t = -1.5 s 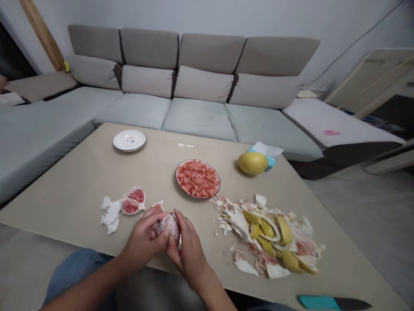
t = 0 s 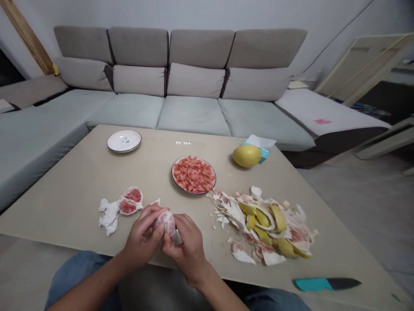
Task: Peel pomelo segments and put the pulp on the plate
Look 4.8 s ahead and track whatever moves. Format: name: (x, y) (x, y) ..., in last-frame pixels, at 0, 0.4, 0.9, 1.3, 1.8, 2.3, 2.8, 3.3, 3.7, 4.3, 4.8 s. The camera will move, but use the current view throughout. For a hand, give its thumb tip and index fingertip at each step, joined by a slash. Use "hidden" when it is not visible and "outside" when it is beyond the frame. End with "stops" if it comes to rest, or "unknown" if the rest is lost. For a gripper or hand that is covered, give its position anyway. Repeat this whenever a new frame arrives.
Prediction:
pink pomelo piece with membrane: (166, 223) (162, 213) (163, 216) (159, 211) (164, 215) (165, 218) (142, 195) (157, 204) (167, 215) (173, 219) (175, 218)
small pink pomelo segment: hidden hidden hidden hidden hidden (176, 213) (176, 203) (173, 204) stops
left hand: (164, 224)/(171, 212) (161, 210)/(166, 201) (162, 217)/(164, 204) (159, 210)/(162, 198) (161, 212)/(165, 199) (159, 213)/(167, 205) (138, 191)/(143, 188) (158, 211)/(156, 191) (164, 222)/(168, 208) (164, 229)/(174, 213) (168, 228)/(175, 214)
right hand: (168, 232)/(164, 225) (160, 222)/(160, 217) (164, 222)/(162, 223) (164, 208)/(163, 215) (171, 210)/(166, 208) (177, 216)/(167, 209) (172, 205)/(171, 197) (164, 213)/(162, 202) (167, 220)/(166, 207) (164, 229)/(166, 209) (176, 215)/(170, 213)

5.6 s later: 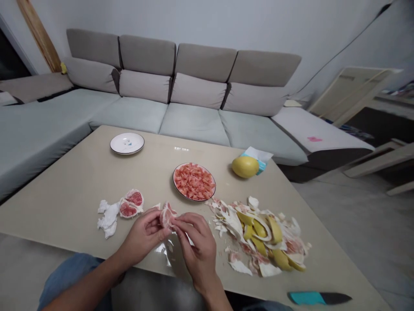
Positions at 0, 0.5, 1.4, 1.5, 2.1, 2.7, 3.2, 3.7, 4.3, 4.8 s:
pink pomelo piece with membrane: (167, 217) (164, 225) (169, 228) (174, 234) (172, 237) (176, 251) (172, 221) hidden hidden hidden
pomelo half with white pith: (131, 204) (131, 204) (131, 204) (131, 204) (131, 204) (131, 204) (131, 204) (135, 203) (147, 201) (158, 212)
left hand: (171, 229)/(172, 217) (166, 220)/(171, 212) (174, 225)/(173, 218) (177, 230)/(176, 221) (180, 230)/(177, 232) (186, 248)/(181, 245) (146, 201)/(148, 194) (133, 215)/(143, 192) (147, 211)/(153, 185) (156, 224)/(165, 196)
right hand: (177, 228)/(171, 221) (217, 214)/(214, 220) (253, 224)/(243, 215) (252, 224)/(243, 215) (239, 224)/(238, 216) (206, 229)/(204, 222) (174, 220)/(173, 220) (154, 201)/(153, 202) (154, 207)/(154, 213) (166, 223)/(162, 229)

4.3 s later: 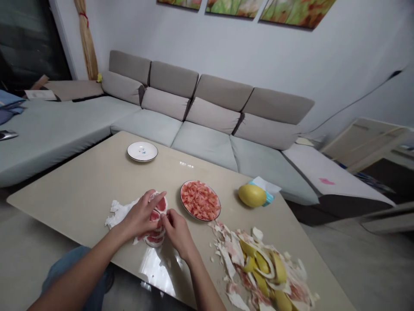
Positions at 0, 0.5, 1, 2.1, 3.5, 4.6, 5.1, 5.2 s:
pomelo half with white pith: (157, 207) (167, 220) (171, 225) (169, 227) (162, 239) (174, 251) (171, 254) (171, 254)
left hand: (154, 217)/(164, 193) (161, 231)/(176, 206) (160, 237)/(180, 213) (170, 225)/(170, 203) (165, 225)/(177, 233) (170, 251)/(187, 242) (169, 249)/(183, 231) (168, 250)/(182, 230)
right hand: (163, 215)/(161, 220) (172, 233)/(166, 238) (173, 236)/(168, 243) (179, 233)/(182, 249) (204, 230)/(200, 246) (193, 259)/(187, 251) (188, 265)/(180, 257) (191, 264)/(181, 260)

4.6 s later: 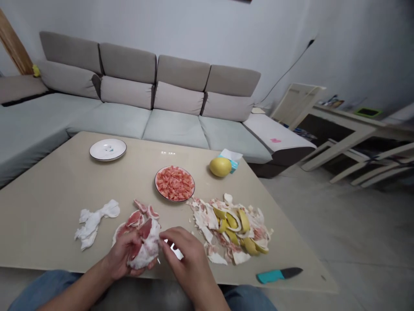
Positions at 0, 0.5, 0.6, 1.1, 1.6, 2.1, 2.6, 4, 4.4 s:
pomelo half with white pith: (144, 243) (140, 248) (140, 247) (138, 248) (144, 231) (143, 235) (138, 237) (146, 240) (148, 237)
left hand: (145, 243)/(161, 229) (141, 242)/(154, 220) (140, 244)/(152, 220) (137, 247)/(151, 221) (152, 236)/(152, 210) (144, 243)/(153, 213) (131, 239)/(152, 212) (148, 241)/(154, 215) (152, 246)/(154, 215)
right hand: (164, 244)/(157, 239) (160, 251)/(150, 247) (162, 249)/(152, 249) (162, 247)/(157, 251) (160, 238)/(158, 233) (160, 238)/(159, 242) (173, 228)/(173, 229) (161, 238)/(155, 229) (163, 241)/(156, 241)

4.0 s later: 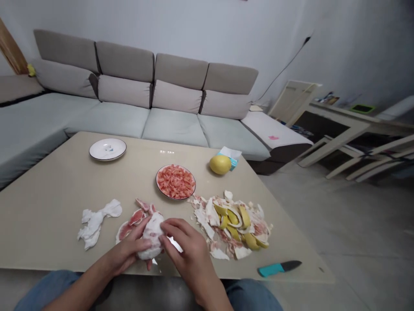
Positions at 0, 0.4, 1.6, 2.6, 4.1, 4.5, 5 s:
right hand: (166, 236)/(159, 227) (167, 238)/(161, 238) (201, 216)/(197, 211) (168, 243)/(161, 235) (209, 211)/(204, 212) (175, 240)/(168, 232) (166, 238)/(159, 238)

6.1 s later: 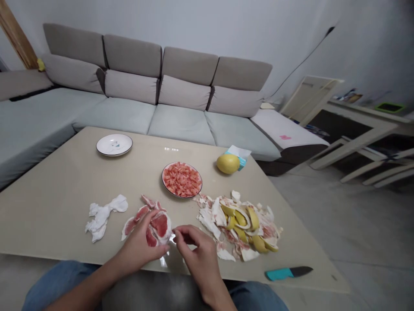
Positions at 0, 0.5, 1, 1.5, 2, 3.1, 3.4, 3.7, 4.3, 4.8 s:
pomelo half with white pith: (158, 230) (160, 232) (160, 235) (160, 234) (153, 235) (161, 243) (158, 241) (159, 242) (160, 244) (149, 241)
left hand: (162, 243)/(161, 212) (164, 246)/(163, 213) (165, 252)/(165, 215) (165, 252)/(165, 215) (148, 222)/(164, 209) (163, 255)/(167, 219) (164, 254)/(165, 219) (164, 256)/(166, 220) (166, 267)/(167, 225) (132, 237)/(165, 217)
right hand: (179, 232)/(173, 235) (179, 237)/(171, 232) (185, 233)/(179, 228) (194, 225)/(189, 227) (218, 217)/(213, 218) (181, 236)/(172, 234) (179, 241)/(169, 238) (182, 241)/(174, 243) (183, 245)/(174, 245) (211, 217)/(205, 213)

